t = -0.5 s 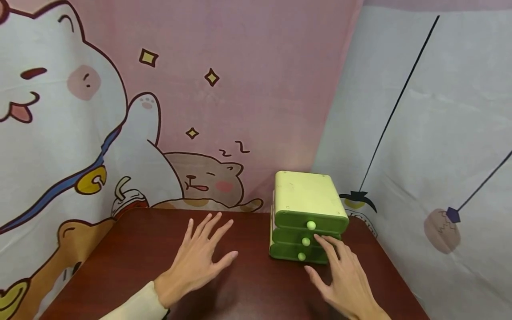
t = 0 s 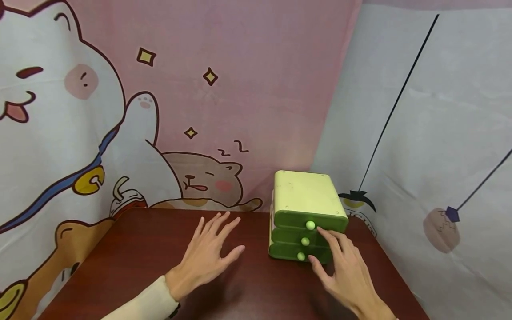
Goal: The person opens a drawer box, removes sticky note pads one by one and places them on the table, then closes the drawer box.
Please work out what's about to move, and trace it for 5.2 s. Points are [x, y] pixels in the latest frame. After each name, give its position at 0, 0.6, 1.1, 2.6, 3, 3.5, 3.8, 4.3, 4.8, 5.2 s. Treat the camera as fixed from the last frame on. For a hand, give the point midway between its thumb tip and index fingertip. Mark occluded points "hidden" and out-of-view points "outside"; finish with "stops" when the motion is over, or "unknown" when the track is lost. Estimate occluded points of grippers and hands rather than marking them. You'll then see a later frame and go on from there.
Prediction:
left hand: [247, 233] [253, 229] [256, 226] [281, 213] [288, 211] [292, 210] [295, 211] [298, 210] [296, 207] [297, 201]
right hand: [321, 245] [320, 239] [318, 236] [320, 230] [318, 229] [316, 228] stops

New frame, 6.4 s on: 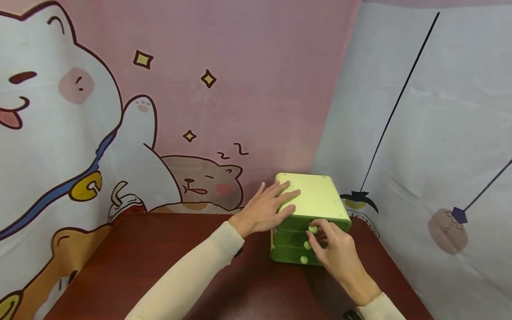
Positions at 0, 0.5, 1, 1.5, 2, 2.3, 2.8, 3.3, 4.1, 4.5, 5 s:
green plastic drawer with round knob: [309, 226] [309, 226] [309, 225] [310, 228] [313, 229] [313, 230] [314, 231] [316, 235] [318, 236] [318, 239] [319, 241]
right hand: [316, 231] [316, 231] [317, 231] [317, 234] [319, 238] [318, 241] [319, 244] [321, 251] [325, 253] [326, 259] [327, 265]

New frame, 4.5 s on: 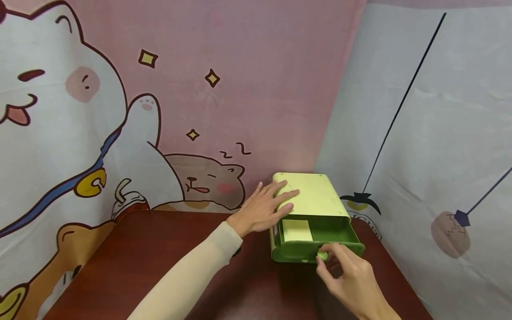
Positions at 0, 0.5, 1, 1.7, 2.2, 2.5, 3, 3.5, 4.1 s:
green plastic drawer with round knob: [319, 239] [318, 242] [316, 243] [313, 245] [312, 248] [311, 249] [312, 249] [315, 263] [315, 263]
right hand: [327, 259] [328, 265] [327, 271] [328, 277] [327, 286] [325, 288] [326, 287] [328, 285] [327, 264]

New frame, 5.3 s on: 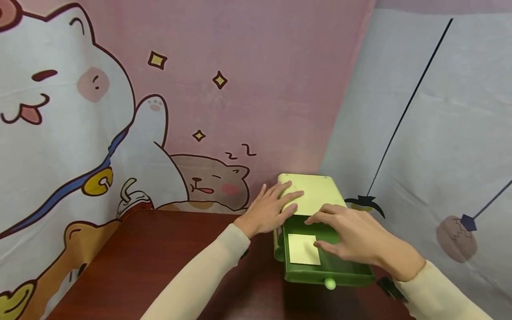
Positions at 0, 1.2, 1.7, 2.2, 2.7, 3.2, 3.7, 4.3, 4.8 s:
yellow sticky note pad: [303, 250] [303, 250] [303, 250] [304, 251] [303, 252] [304, 249] [305, 247] [307, 245] [310, 239]
right hand: [318, 236] [305, 252] [305, 258] [305, 258] [306, 258] [306, 256] [306, 255] [308, 251] [311, 246]

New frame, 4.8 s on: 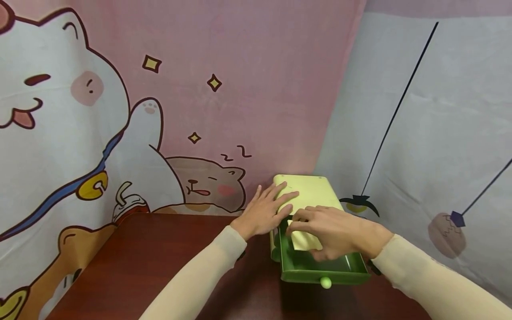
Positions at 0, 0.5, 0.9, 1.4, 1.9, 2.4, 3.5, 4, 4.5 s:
yellow sticky note pad: [306, 238] [307, 229] [310, 223] [318, 214] [328, 206] [336, 202] [353, 205] [361, 215] [365, 228]
right hand: [306, 245] [308, 235] [311, 227] [318, 218] [330, 208] [339, 205] [356, 209] [365, 220] [367, 233]

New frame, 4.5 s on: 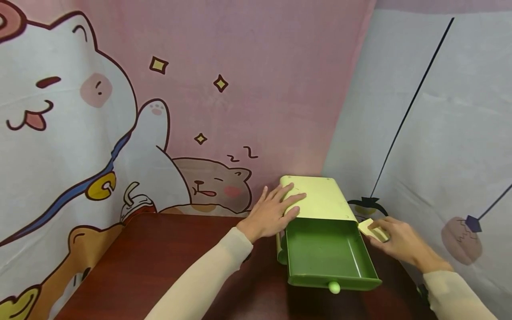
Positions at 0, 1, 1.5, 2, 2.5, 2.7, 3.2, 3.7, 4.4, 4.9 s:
yellow sticky note pad: [374, 231] [377, 254] [378, 259] stops
right hand: [376, 236] [378, 257] [382, 262] [381, 261] [380, 255] [379, 253] [377, 245] [377, 238] [372, 231] [357, 243]

